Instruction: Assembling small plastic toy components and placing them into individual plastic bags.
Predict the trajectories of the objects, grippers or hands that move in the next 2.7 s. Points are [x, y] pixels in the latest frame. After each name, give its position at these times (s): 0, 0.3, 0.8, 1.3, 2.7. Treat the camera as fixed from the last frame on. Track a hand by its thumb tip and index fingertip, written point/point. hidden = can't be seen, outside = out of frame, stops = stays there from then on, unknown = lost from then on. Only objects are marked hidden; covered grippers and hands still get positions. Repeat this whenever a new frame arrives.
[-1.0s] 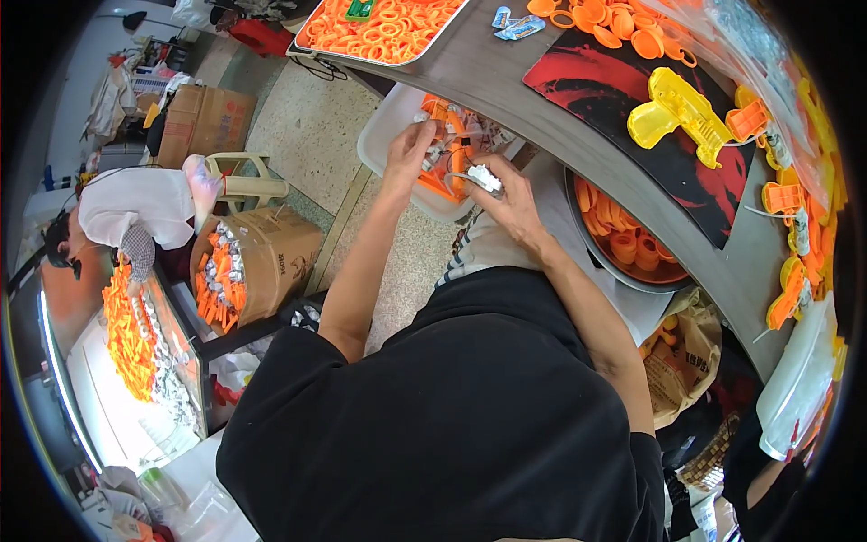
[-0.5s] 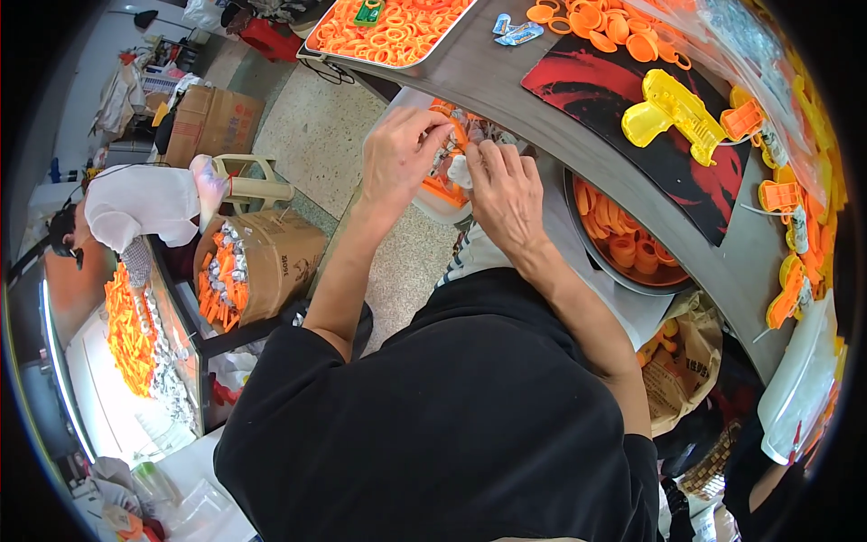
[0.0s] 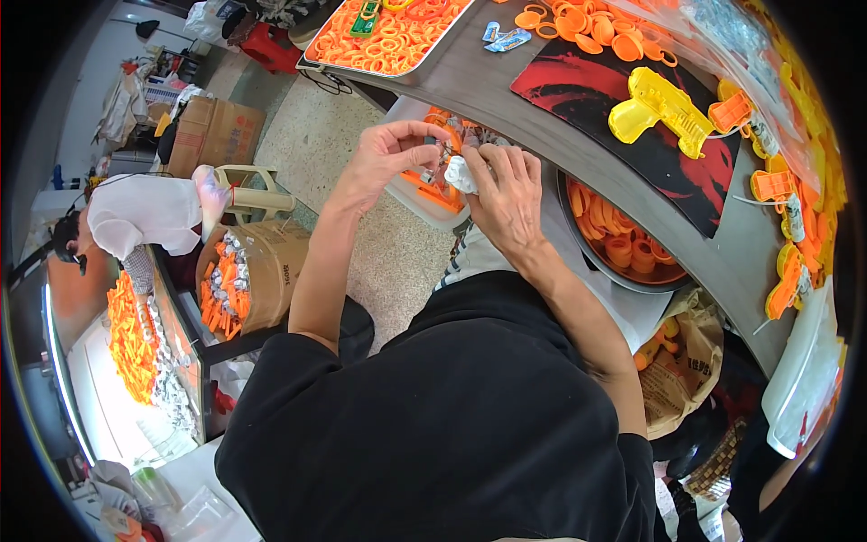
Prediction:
white toy pump mechanism with orange piece and tube: [458, 172] [441, 166] [561, 201] [764, 271] [737, 208]
yellow toy gun shell: [660, 106] [660, 106] [660, 106] [660, 106] [679, 118]
left hand: [438, 152]/[444, 139] [442, 143]/[439, 136] [574, 132]/[565, 121] [654, 100]/[654, 78] [659, 105]/[682, 92]
right hand: [470, 188]/[465, 149] [453, 194]/[455, 144] [538, 153]/[535, 138] [806, 241]/[791, 228] [686, 147]/[690, 155]

